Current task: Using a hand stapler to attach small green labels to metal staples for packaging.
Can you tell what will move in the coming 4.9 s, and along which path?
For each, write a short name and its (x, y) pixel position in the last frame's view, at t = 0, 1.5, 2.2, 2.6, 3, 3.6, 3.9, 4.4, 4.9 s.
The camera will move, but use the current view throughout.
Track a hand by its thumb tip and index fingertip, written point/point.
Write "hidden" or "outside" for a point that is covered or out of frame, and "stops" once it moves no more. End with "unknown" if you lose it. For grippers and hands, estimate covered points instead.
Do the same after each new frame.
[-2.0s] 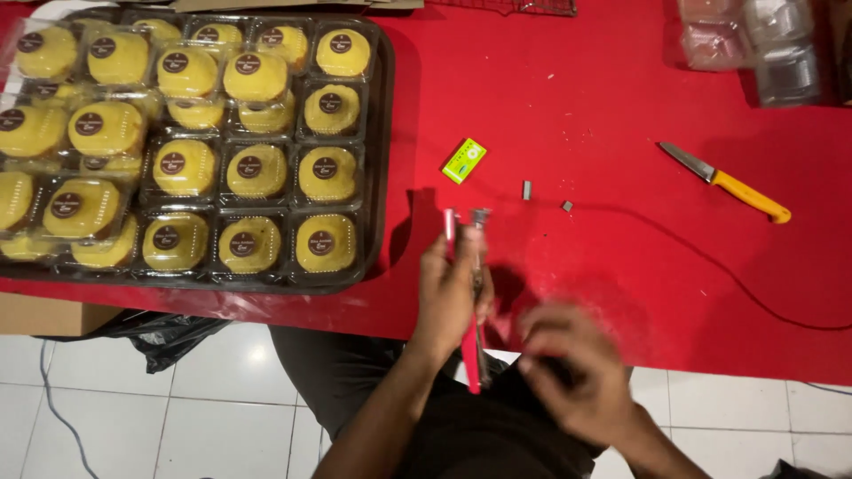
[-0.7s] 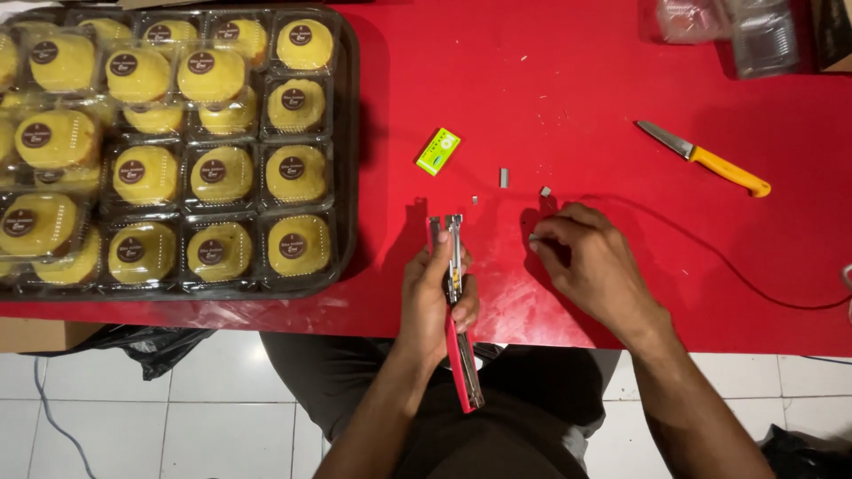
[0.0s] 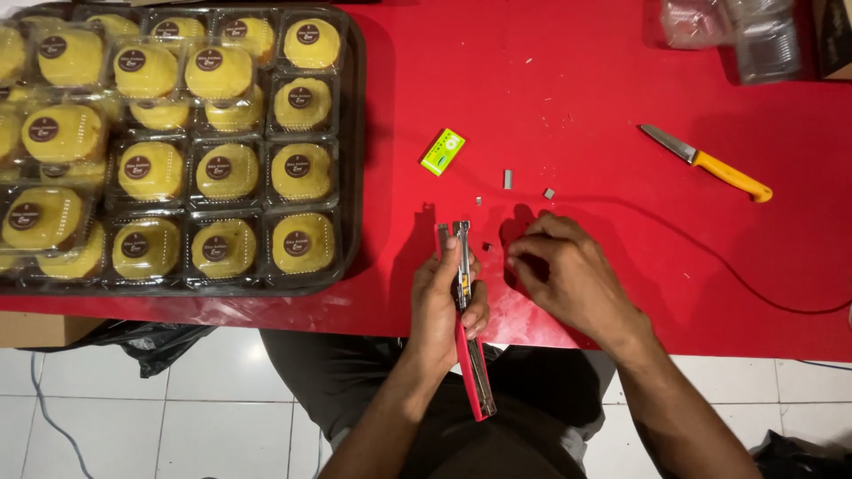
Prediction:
red hand stapler: (465, 319) (468, 322) (488, 341) (491, 345) (495, 346) stops
left hand: (453, 238)/(470, 260) (490, 262)/(483, 265) (477, 256)/(498, 287) (476, 256)/(499, 291) (479, 259)/(503, 290) (481, 257)/(507, 287) (485, 265)/(504, 285) (492, 267)/(511, 284) (487, 260)/(505, 293)
right hand: (516, 268)/(509, 254) (494, 276)/(486, 264) (487, 280)/(491, 264) (485, 277)/(492, 262) (488, 280)/(490, 266) (492, 284)/(492, 263) (498, 291)/(495, 278) (505, 293)/(495, 285) (508, 278)/(502, 288)

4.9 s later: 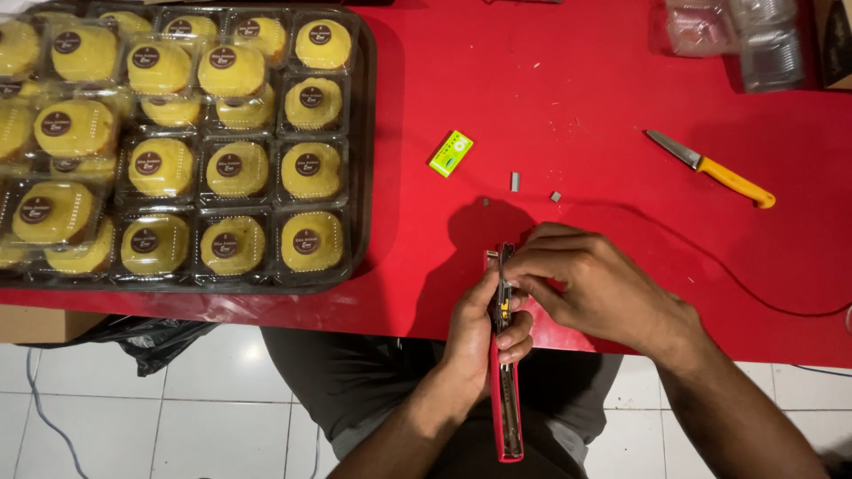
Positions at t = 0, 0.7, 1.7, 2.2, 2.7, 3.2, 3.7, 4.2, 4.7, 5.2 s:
short strip of staples: hidden (514, 281) (499, 282) (525, 265) (513, 261) (529, 267) (525, 264) (515, 276) (513, 273) (513, 270)
left hand: (494, 260)/(511, 293) (489, 254)/(508, 290) (481, 242)/(507, 287) (475, 250)/(494, 284) (486, 251)/(512, 272) (529, 260)/(522, 274) (528, 260)/(517, 283) (490, 255)/(526, 279) (492, 256)/(522, 275) (494, 250)/(517, 280)
right hand: (518, 278)/(511, 287) (509, 287)/(513, 280) (501, 280)/(517, 276) (534, 259)/(548, 252) (518, 276)/(522, 260) (533, 273)/(540, 253) (525, 282)/(533, 262) (518, 287)/(529, 278) stops

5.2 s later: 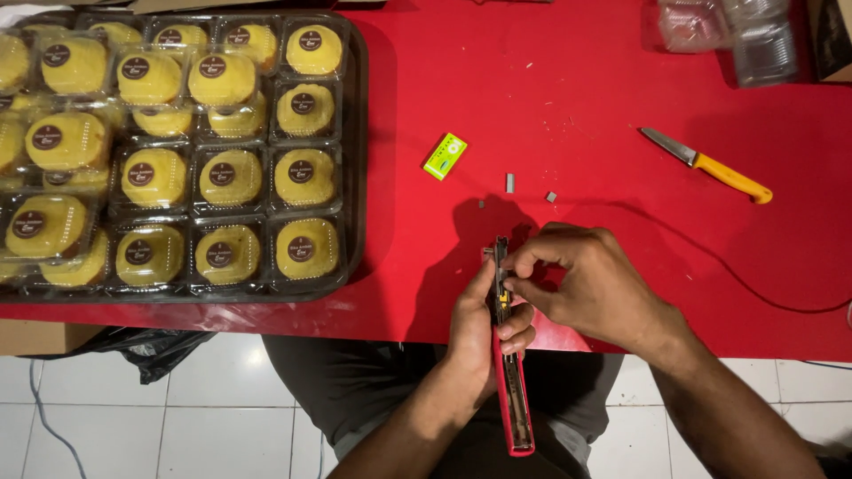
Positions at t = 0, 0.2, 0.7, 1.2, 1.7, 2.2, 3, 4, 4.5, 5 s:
red hand stapler: (507, 346) (505, 346) (500, 343) (477, 345) (482, 342) (489, 347) (496, 344) stops
short strip of staples: (509, 273) (503, 271) (494, 248) (459, 247) (467, 242) (479, 245) hidden hidden hidden hidden
tiny staple fragment: (481, 204) (481, 204) (481, 204) (483, 235) (486, 276) hidden hidden hidden hidden hidden
left hand: (490, 252)/(514, 282) (493, 257)/(512, 285) (485, 256)/(507, 276) (452, 258)/(474, 277) (474, 253)/(486, 272) (492, 262)/(498, 284) (519, 281)/(514, 271) (483, 250)/(521, 269) (485, 252)/(513, 288) (483, 254)/(506, 280)
right hand: (512, 287)/(521, 278) (513, 289)/(522, 274) (535, 272)/(545, 266) (486, 212)/(486, 204) (490, 278)/(502, 265) (501, 283)/(509, 266) (530, 292)/(529, 244) (502, 284)/(511, 255) (506, 279)/(503, 253) (513, 282)/(510, 254)

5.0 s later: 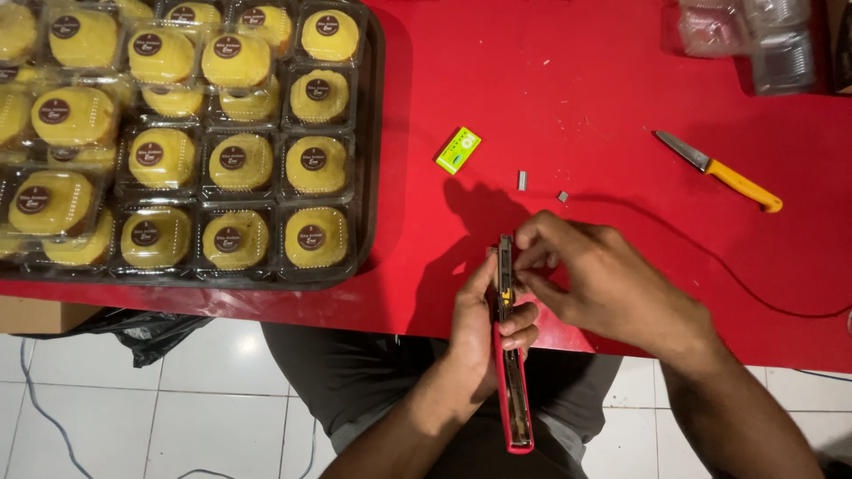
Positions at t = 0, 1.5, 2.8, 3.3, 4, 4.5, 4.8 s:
red hand stapler: (510, 343) (527, 327) (525, 333) (507, 350) (500, 350) stops
left hand: (494, 252)/(517, 280) (506, 269)/(523, 286) (506, 262)/(523, 295) (485, 258)/(514, 283) (479, 270)/(507, 298) stops
right hand: (526, 282)/(525, 253) (570, 373)/(558, 319) (563, 391)/(553, 333) (512, 448)/(509, 434) (540, 350)/(541, 349) (555, 321)/(569, 321) (557, 318)/(575, 315)

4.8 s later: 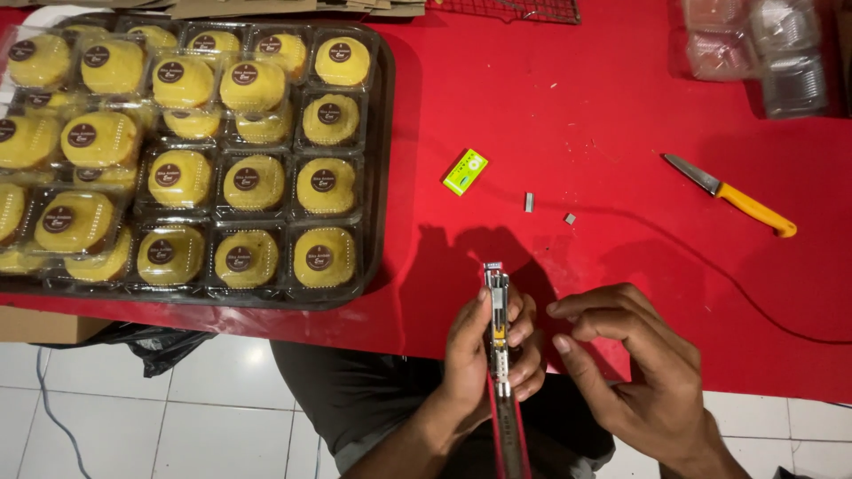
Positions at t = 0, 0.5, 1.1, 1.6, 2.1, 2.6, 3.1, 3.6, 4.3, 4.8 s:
red hand stapler: (502, 373) (490, 369) (510, 361) (514, 362) (518, 359) (520, 357) (520, 356) (520, 354) (510, 361) (492, 335)
short strip of staples: (498, 298) (492, 285) (497, 283) hidden hidden hidden hidden hidden (498, 285) (511, 284)
left hand: (486, 291)/(513, 322) (481, 280)/(506, 308) (488, 284)/(512, 320) (498, 289)/(519, 332) (500, 293)/(518, 338) (500, 295)/(522, 328) (502, 295)/(521, 330) (502, 297)/(530, 334) (487, 286)/(512, 326) (502, 267)/(510, 263)
right hand: (558, 341)/(577, 338) (554, 350)/(570, 340) (528, 422)/(523, 388) (533, 418)/(531, 376) (532, 417)/(534, 363) (535, 409)/(537, 353) (536, 408)/(540, 350) (538, 405)/(543, 345) (536, 419)/(543, 395) (552, 348)/(543, 342)

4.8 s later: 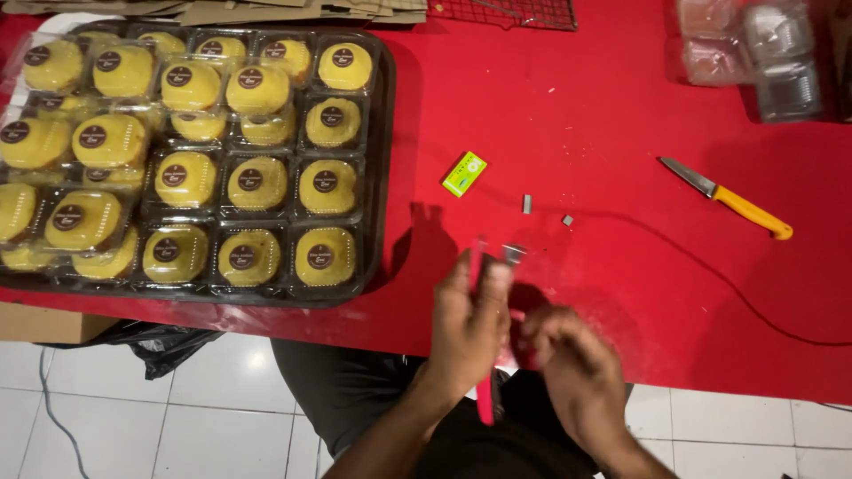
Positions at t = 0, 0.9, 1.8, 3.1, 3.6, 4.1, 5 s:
red hand stapler: (489, 333) (477, 332) (502, 353) (522, 365) (520, 364) (511, 363) (520, 365)
short strip of staples: (508, 284) (532, 282) hidden hidden (543, 298) (545, 303) hidden
left hand: (499, 266)/(507, 263) (489, 260)/(493, 287) (497, 267)/(511, 296) (508, 273)/(529, 304) (503, 274)/(525, 311) (542, 302)/(528, 310) (512, 279)/(538, 316)
right hand: (548, 346)/(540, 340) (578, 274)/(574, 251) (517, 316)/(529, 305) (521, 307)/(528, 281) (542, 308)/(553, 301) (545, 322)/(553, 285) (531, 305)/(536, 286)

